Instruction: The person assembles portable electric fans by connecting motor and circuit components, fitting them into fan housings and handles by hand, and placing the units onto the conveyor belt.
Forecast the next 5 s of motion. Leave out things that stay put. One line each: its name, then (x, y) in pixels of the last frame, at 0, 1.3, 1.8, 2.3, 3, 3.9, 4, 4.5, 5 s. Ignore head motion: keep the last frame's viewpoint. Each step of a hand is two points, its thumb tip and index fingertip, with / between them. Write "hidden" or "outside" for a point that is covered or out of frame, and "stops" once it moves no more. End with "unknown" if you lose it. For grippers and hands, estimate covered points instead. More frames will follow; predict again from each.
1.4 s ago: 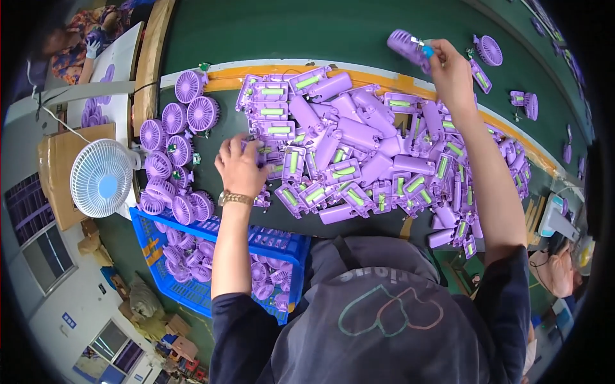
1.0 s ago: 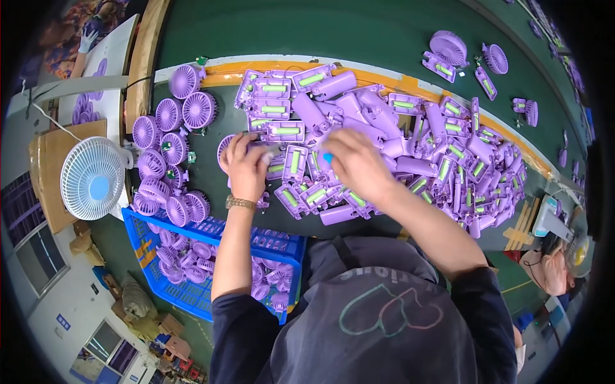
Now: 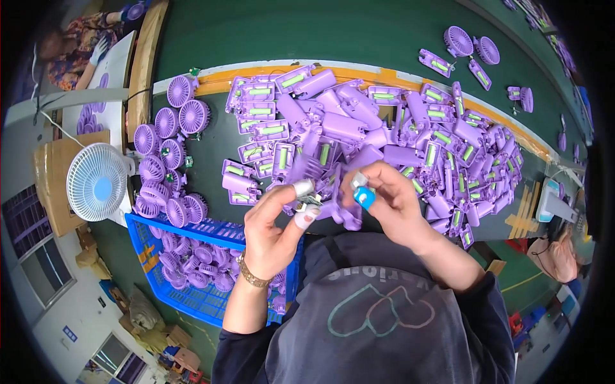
purple fan head: (306, 171) (344, 197) (345, 118) (362, 40) stops
purple handle with battery: (344, 213) (364, 264) (338, 95) (384, 27) stops
purple fan head: (194, 116) (194, 116) (194, 116) (186, 117) (225, 159) (212, 168) (226, 161) (504, 246) (499, 247)
purple handle with battery: hidden hidden hidden hidden (439, 174) (376, 194) (375, 200) (435, 282) (438, 287)
left hand: (312, 211)/(304, 189) (375, 258)/(369, 243) (349, 94)/(348, 84) (227, 85)/(213, 76) (211, 142)/(205, 140) (212, 157)/(203, 149) (209, 169)/(199, 157) (448, 282)/(455, 266) (466, 276)/(468, 258)
right hand: (360, 198)/(355, 187) (389, 248)/(379, 244) (435, 159)/(430, 143) (426, 156)/(417, 148) (433, 154)/(431, 154) (391, 197)/(389, 190) (389, 204)/(387, 197) (479, 276)/(472, 275) (483, 284)/(480, 278)

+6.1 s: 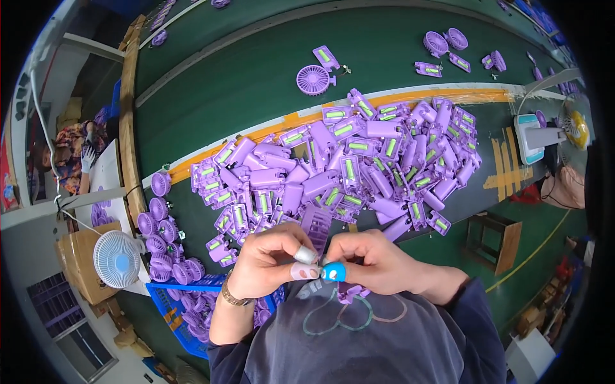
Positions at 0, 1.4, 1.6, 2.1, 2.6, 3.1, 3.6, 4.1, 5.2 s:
purple fan head: (315, 227) (282, 59) stops
purple handle with battery: (352, 292) (294, 72) stops
purple fan head: (160, 182) hidden hidden hidden hidden (489, 269) (512, 263) (481, 286) (504, 352)
left hand: (315, 276)/(308, 262) (184, 172)/(179, 165) (179, 167)/(174, 162) (162, 178)/(164, 167) (279, 197)/(271, 172) (399, 230)/(393, 207) (433, 265)/(439, 246) (447, 298)/(452, 280) (423, 280)/(419, 278)
right hand: (330, 273)/(332, 272) (379, 141)/(377, 136) (378, 156)/(381, 148) (347, 159)/(349, 152) (382, 196)/(380, 190) (432, 226)/(428, 226) (460, 271)/(450, 268) (462, 299)/(456, 297) (445, 306)/(451, 300)

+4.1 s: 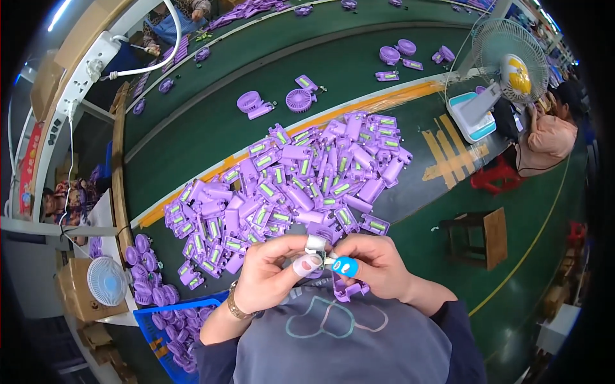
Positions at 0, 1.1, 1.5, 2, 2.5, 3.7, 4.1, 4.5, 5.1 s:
purple fan head: (322, 233) (336, 298) (336, 287) (337, 276) (230, 129) (246, 99) stops
purple handle with battery: (348, 287) hidden hidden hidden (234, 109) (255, 92) stops
purple handle with battery: (375, 225) (375, 225) (375, 225) (375, 225) (370, 224) (344, 196) (358, 210) (287, 217) (218, 231)
left hand: (312, 261)/(317, 245) (275, 242)/(275, 242) (276, 237)/(279, 240) (280, 214)/(277, 223) (222, 119)/(219, 115) (305, 227)/(307, 212) (272, 227)/(276, 217) (268, 228)/(263, 207) (220, 240)/(216, 218)
right hand: (339, 265)/(332, 264) (307, 268)/(311, 261) (295, 268)/(284, 247) (294, 228)/(295, 220) (358, 253)/(366, 234) (346, 224)/(354, 203) (360, 224)/(362, 213) (297, 226)/(294, 204) (240, 243)/(233, 217)

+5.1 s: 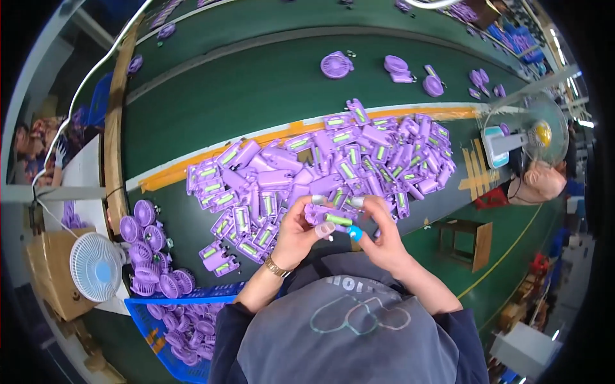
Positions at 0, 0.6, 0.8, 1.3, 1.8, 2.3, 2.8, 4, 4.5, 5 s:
purple fan head: hidden hidden hidden hidden hidden (331, 236) (359, 223) (296, 219) (313, 230) (309, 118)
purple handle with battery: hidden hidden hidden hidden hidden hidden (383, 295) (316, 273) (330, 280) (318, 112)
purple handle with battery: (332, 218) (291, 224) hidden hidden hidden hidden hidden hidden hidden hidden
left hand: (334, 230)/(325, 200) (274, 219)/(274, 212) (177, 207)/(171, 205) (157, 197)/(152, 196) (159, 177)/(159, 167) (288, 215)/(287, 193) (331, 252)/(339, 229) (308, 248)/(317, 237) (319, 266)/(324, 256) (306, 114)/(302, 107)
right hand: (355, 233)/(358, 205) (328, 233)/(320, 225) (325, 234)/(311, 220) (320, 226)/(312, 214) (316, 232)/(311, 225) (322, 233)/(324, 235) (363, 257)/(355, 259) (336, 251)/(331, 257) (335, 263)/(331, 270) (404, 198)/(407, 185)

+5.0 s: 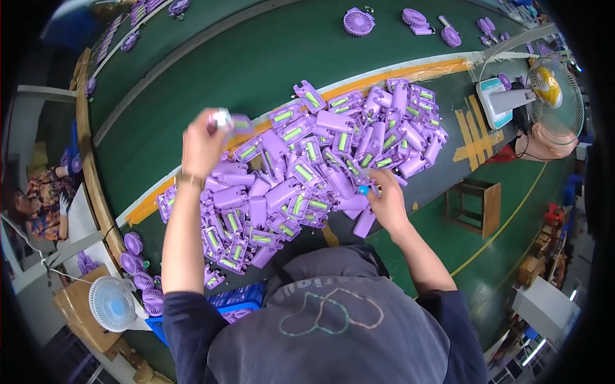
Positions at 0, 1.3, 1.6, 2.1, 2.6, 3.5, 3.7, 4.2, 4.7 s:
purple fan head: (223, 139) (168, 107) stops
purple handle with battery: (237, 124) (169, 86) stops
purple fan head: hidden (139, 255) (147, 246) (164, 262) (159, 253) stops
purple fan head: hidden hidden hidden (139, 294) (154, 279) (156, 273) stops
purple fan head: hidden hidden hidden (141, 310) (158, 301) (158, 289) stops
pair of purple handles: (207, 273) (207, 273) (207, 273) (207, 273) (207, 273) (207, 273) (208, 270) (222, 261) (201, 186)
left hand: (229, 128)/(225, 120) (126, 249)/(127, 251) (135, 237)/(136, 238) (158, 245)/(154, 242) (149, 276)/(150, 282) (199, 289)/(176, 285) (206, 275)/(202, 262) (229, 272)/(208, 255) (211, 200)/(184, 176)
right hand: (372, 189)/(372, 174) (355, 187)/(343, 162) (357, 188)/(346, 163) (355, 189)/(346, 163) (360, 179)/(348, 155) (351, 183)/(347, 160) (350, 185)/(347, 162) (351, 195)/(350, 175) (341, 222)/(344, 200)

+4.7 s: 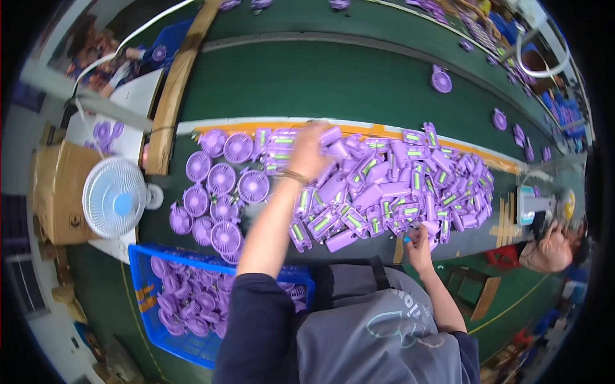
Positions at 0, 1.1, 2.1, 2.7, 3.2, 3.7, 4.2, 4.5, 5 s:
pair of purple handles: (333, 143) (330, 126) (330, 126) (330, 126) (330, 126) hidden hidden hidden hidden
pile of purple handles: (384, 187) (385, 188) (408, 179) (414, 186) (417, 189) (408, 185) (390, 183) (386, 177) (380, 178)
left hand: (337, 159)/(326, 124) (300, 179)/(310, 144) (404, 216)/(418, 173) (402, 137)/(398, 121) (374, 130)/(371, 119) (351, 167)/(335, 151) (329, 209)/(308, 200) (306, 187)/(298, 175) (260, 157)/(252, 151)
right hand: (408, 241)/(418, 224) (339, 202)/(334, 214) (420, 198)/(396, 198) (432, 152)/(440, 138) (424, 173)/(419, 160) (378, 242)/(363, 227) (349, 257)/(333, 258) (349, 227)/(338, 220) (356, 178)/(351, 168)

